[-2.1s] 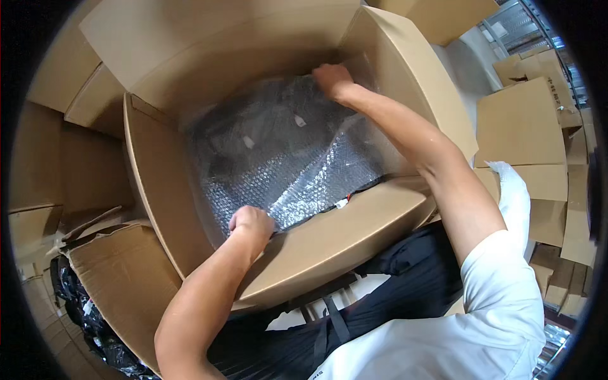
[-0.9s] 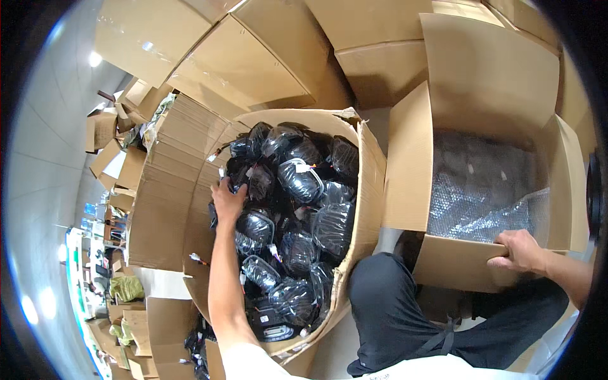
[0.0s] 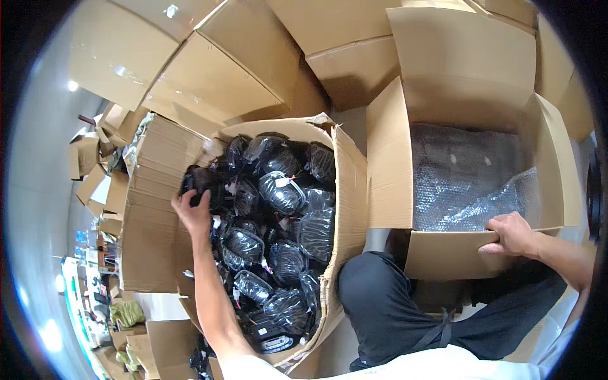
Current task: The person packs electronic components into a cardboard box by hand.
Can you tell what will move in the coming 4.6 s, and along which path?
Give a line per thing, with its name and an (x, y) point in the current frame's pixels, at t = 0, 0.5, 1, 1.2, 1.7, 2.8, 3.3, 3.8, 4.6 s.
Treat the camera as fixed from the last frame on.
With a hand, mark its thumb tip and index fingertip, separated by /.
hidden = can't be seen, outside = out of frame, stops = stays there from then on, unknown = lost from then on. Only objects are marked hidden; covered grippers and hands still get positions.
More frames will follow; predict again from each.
black wrapped electronic component: (199, 182) (276, 140) (449, 137) (476, 119) (440, 137) hidden (427, 133) stops
black wrapped electronic component: hidden hidden hidden hidden (415, 121) (457, 101) (447, 139) (453, 141) (469, 138)
left hand: (207, 193)/(195, 192) (210, 177)/(240, 136) (431, 122)/(460, 108) (433, 113)/(456, 94) (365, 119)/(385, 111) (413, 116)/(407, 122) (433, 130)/(417, 132) (452, 168)/(444, 161) (296, 315)/(270, 303)
right hand: (484, 251)/(497, 234) (468, 188)/(459, 148) (546, 160)/(550, 144) (535, 158)/(535, 155) (448, 114)/(445, 126) (449, 95)/(429, 95) (444, 136)/(448, 134) (455, 141)/(461, 129) (489, 207)/(489, 195)

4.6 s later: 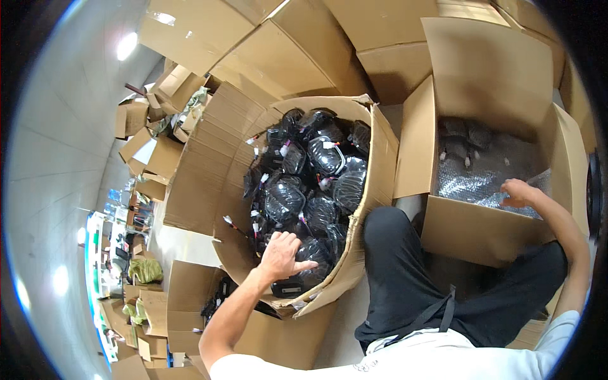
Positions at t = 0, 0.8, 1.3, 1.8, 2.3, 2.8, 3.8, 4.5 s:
black wrapped electronic component: (312, 259) (307, 253) (268, 179) (502, 80) (498, 145) (506, 141) stops
black wrapped electronic component: hidden (275, 277) (264, 249) (465, 149) (457, 148) (455, 140) (529, 156) (529, 147)
left hand: (316, 263)/(296, 250) (306, 268)/(294, 242) (254, 194)/(249, 191) (444, 66)/(441, 82) (431, 92)/(431, 105) (421, 95)/(422, 108) (459, 102)/(455, 116) (284, 260)/(269, 232)
right hand: (503, 205)/(505, 195) (490, 201)/(487, 187) (489, 191)/(497, 185) (516, 84)/(507, 73) (505, 144)/(508, 146) (468, 166)/(457, 143) (531, 152)/(530, 166) (516, 189)/(519, 184)

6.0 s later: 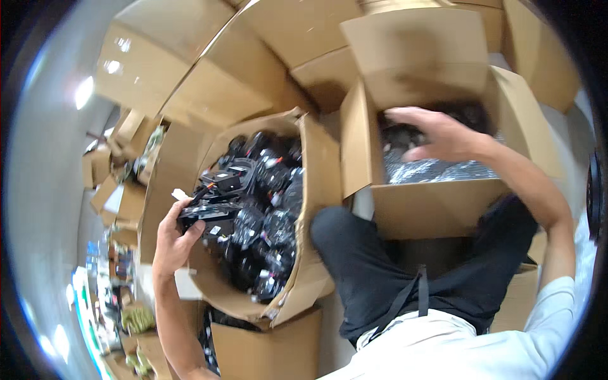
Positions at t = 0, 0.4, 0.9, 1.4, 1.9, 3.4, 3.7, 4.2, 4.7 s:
black wrapped electronic component: (230, 179) (401, 21) (415, 129) (402, 153) stops
black wrapped electronic component: (209, 211) (332, 93) (340, 91) (350, 103) (398, 97) (432, 150) stops
black wrapped electronic component: (245, 221) (245, 221) (245, 221) (245, 221) (245, 221) (245, 221) (245, 221) (228, 207) (401, 12)
black wrapped electronic component: hidden hidden hidden hidden hidden hidden (223, 243) (181, 193) (359, 53)
left hand: (202, 222)/(195, 201) (282, 87)/(312, 69) (319, 92)/(329, 92) (334, 101)/(337, 102) (370, 88)/(384, 98) (242, 258)/(223, 250) (232, 254)/(218, 247) (177, 208)/(186, 189) (339, 77)/(359, 55)
right hand: (410, 158)/(391, 112) (409, 59)/(381, 39) (414, 111)/(422, 124) (404, 126)/(414, 127) (397, 116)/(397, 107) (463, 156)/(469, 155) (467, 167)/(471, 165) (378, 159)/(354, 123) (406, 36)/(398, 22)

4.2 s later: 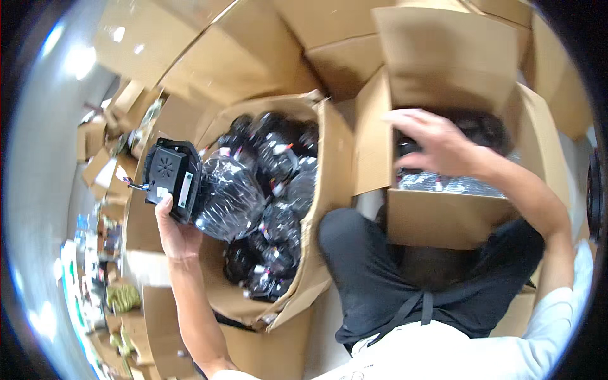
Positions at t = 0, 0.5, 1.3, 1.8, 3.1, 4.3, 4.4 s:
black wrapped electronic component: (228, 197) (472, 12) (480, 153) stops
black wrapped electronic component: (173, 179) (417, 40) (422, 99) (479, 118) (502, 166) stops
left hand: (167, 195)/(180, 173) (395, 62)/(414, 43) (407, 87)/(416, 95) (408, 90)/(417, 123) (417, 86)/(423, 105) (263, 168)/(237, 149) (257, 164)/(233, 149)
right hand: (405, 161)/(387, 117) (480, 39)/(469, 20) (479, 147)/(493, 134) (476, 97)/(481, 96) (499, 178)/(506, 155) (465, 221)/(462, 196) (466, 221)/(465, 198)

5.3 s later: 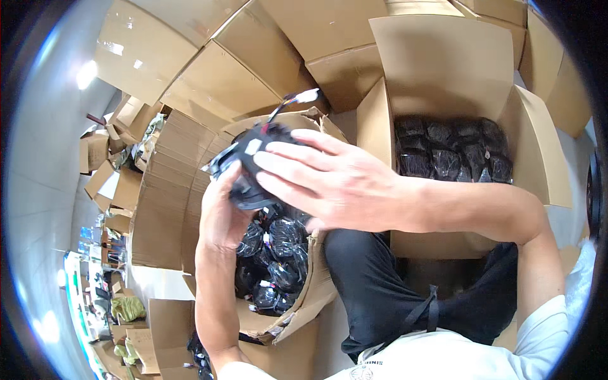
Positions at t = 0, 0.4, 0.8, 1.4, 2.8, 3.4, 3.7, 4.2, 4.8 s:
black wrapped electronic component: (257, 166) (429, 102) (421, 189) (415, 192) stops
black wrapped electronic component: hidden (259, 186) (245, 214) (330, 172) (446, 194) stops
black wrapped electronic component: hidden hidden hidden hidden (243, 243) (220, 236) (238, 233) (227, 228) (391, 141)
left hand: (227, 162)/(247, 153) (271, 184)/(259, 176) (247, 204)/(235, 187) (354, 155)/(353, 112) (255, 246)/(253, 210) (231, 257)/(216, 259) (245, 267)/(225, 236) (229, 238)/(223, 224) (275, 222)/(255, 174)
right hand: (307, 202)/(274, 170) (424, 108)/(433, 97) (424, 182)/(430, 184) (409, 140)/(397, 107) (468, 198)/(472, 191) (472, 198)/(474, 189) (466, 187)/(468, 179) (462, 177)/(465, 172) (408, 160)/(401, 130)

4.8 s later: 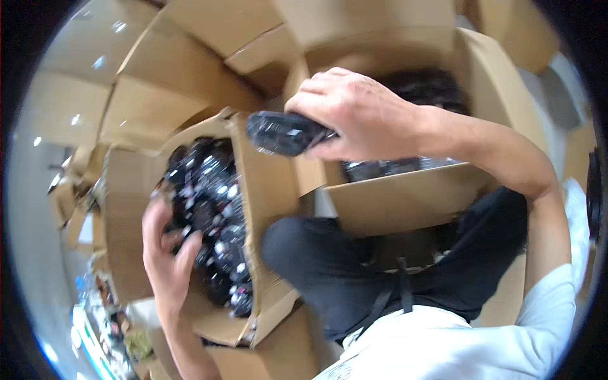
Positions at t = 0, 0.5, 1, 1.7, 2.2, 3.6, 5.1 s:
black wrapped electronic component: (285, 133) (428, 154) (421, 141) (430, 154) (430, 154) hidden hidden
black wrapped electronic component: hidden (214, 265) (216, 259) (221, 172) (414, 85) (494, 150) hidden
left hand: (204, 245)/(172, 204) (230, 278)/(217, 268) (216, 266)/(212, 259) (188, 194)/(194, 173) (411, 131)/(410, 122) (399, 191)/(395, 174) (392, 110)/(420, 71)
right hand: (319, 145)/(301, 114) (432, 141)/(441, 140) (424, 124)/(422, 132) (401, 97)/(409, 114) (431, 61)/(416, 62) (496, 101)/(500, 87) (534, 155)/(536, 128)

